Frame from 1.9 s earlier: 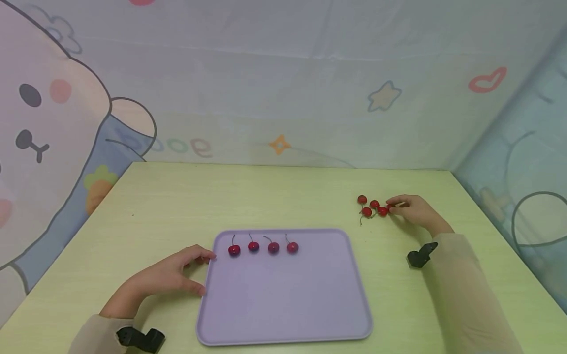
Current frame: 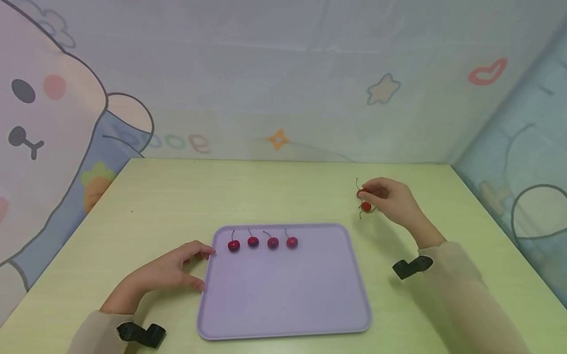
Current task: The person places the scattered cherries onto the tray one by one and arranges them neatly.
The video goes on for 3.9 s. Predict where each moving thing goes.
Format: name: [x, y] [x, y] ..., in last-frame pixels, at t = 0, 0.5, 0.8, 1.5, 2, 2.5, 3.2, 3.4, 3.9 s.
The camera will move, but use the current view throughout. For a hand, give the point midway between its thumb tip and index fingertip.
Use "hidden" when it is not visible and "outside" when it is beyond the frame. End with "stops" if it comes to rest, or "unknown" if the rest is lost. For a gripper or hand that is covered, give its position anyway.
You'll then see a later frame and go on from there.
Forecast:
dark red cherry with stem: [361, 194] [338, 207] [325, 219] [310, 236] [309, 239] stops
right hand: [354, 191] [333, 207] [320, 217] [306, 232] [304, 237] [303, 238] [303, 237] [305, 233] [328, 207]

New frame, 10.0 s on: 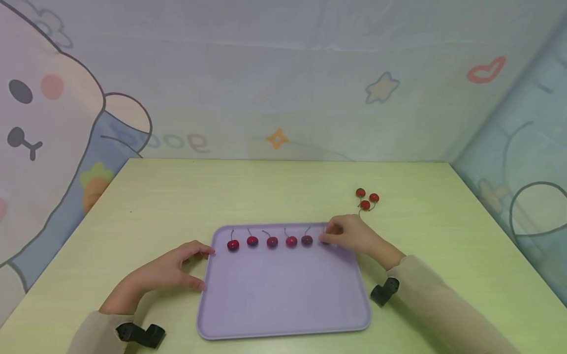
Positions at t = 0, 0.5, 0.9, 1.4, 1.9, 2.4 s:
right hand: [319, 234] [319, 237] [319, 237] [321, 234] [336, 212] [360, 188]

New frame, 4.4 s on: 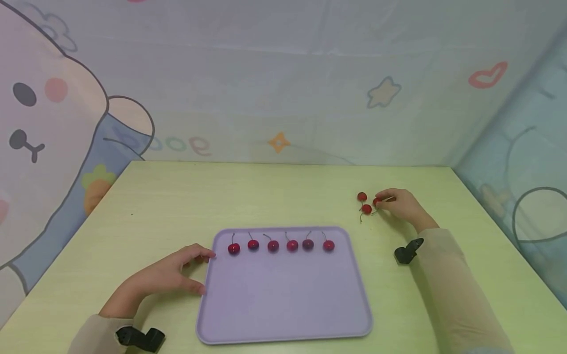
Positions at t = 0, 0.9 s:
red cherry with stem: [377, 203] [360, 191]
right hand: [368, 199] [351, 191]

